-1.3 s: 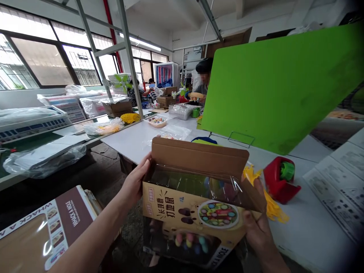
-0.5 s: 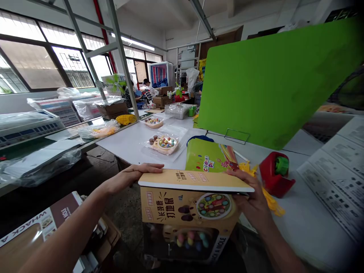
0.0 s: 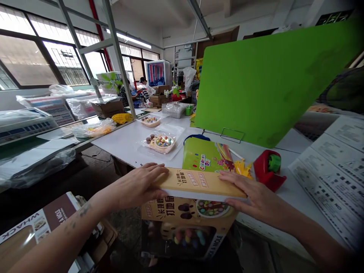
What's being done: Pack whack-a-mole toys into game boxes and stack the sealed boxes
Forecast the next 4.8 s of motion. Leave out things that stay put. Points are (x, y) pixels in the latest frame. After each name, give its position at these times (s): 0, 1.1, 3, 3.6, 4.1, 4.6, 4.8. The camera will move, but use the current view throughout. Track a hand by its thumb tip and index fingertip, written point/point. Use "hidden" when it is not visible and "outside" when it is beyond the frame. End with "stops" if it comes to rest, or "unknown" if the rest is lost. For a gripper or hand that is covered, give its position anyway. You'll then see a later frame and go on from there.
whack-a-mole game box: (189, 212) (191, 212) (195, 206) (194, 206) (196, 207) (202, 210) (200, 209)
left hand: (168, 193)/(169, 173) (173, 187)/(179, 171) (193, 189)/(200, 182) (194, 189)/(200, 182) (187, 188)/(197, 172) (209, 192)/(199, 166) (205, 192)/(197, 167)
right hand: (227, 197)/(219, 175) (234, 195)/(219, 180) (278, 164)/(279, 170) (267, 172)/(261, 175) (228, 182)/(231, 184) (208, 188)/(212, 190) (204, 190)/(194, 170)

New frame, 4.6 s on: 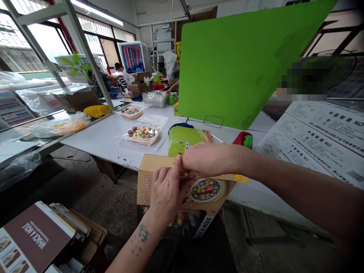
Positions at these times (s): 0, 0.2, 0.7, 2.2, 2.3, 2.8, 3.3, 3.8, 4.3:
whack-a-mole game box: (185, 196) (183, 195) (183, 196) (181, 211) (182, 211) (182, 211) (187, 215) (186, 215) (185, 217)
yellow plastic handle: hidden hidden hidden hidden hidden (183, 188) (174, 189) (163, 189) (153, 197)
left hand: (191, 177)/(179, 154) (187, 179)/(177, 155) (177, 186)/(180, 169) (160, 200)/(160, 186) (160, 198)/(160, 186) (162, 193)/(161, 183) (164, 199)/(162, 187) (149, 189)/(152, 172) (145, 187)/(145, 168)
right hand: (190, 174)/(194, 176) (187, 176)/(177, 158) (186, 165)/(179, 160) (228, 155)/(227, 157) (233, 150)/(229, 153) (199, 186)/(186, 186) (201, 194)/(201, 201) (163, 191)/(161, 192) (159, 197)/(161, 199)

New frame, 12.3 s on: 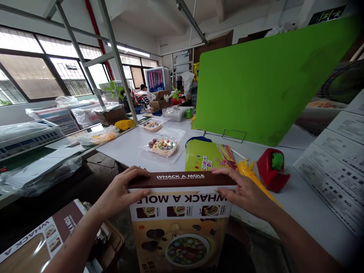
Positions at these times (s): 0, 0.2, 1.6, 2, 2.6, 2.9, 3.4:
whack-a-mole game box: (181, 224) (182, 224) (180, 213) (183, 212) (188, 209) (186, 212) (189, 216)
left hand: (150, 189)/(152, 177) (146, 186)/(152, 180) (182, 193)/(192, 182) (187, 196)/(196, 185) (186, 194)/(193, 171) (188, 195)/(189, 170) (201, 193)/(187, 171)

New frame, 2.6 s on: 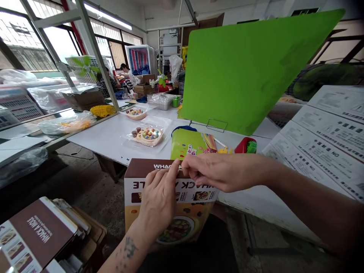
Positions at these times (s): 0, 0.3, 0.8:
left hand: (170, 185)/(178, 161) (172, 186)/(173, 161) (185, 183)/(170, 162)
right hand: (197, 182)/(191, 180) (196, 178)/(183, 183) (184, 178)/(189, 182)

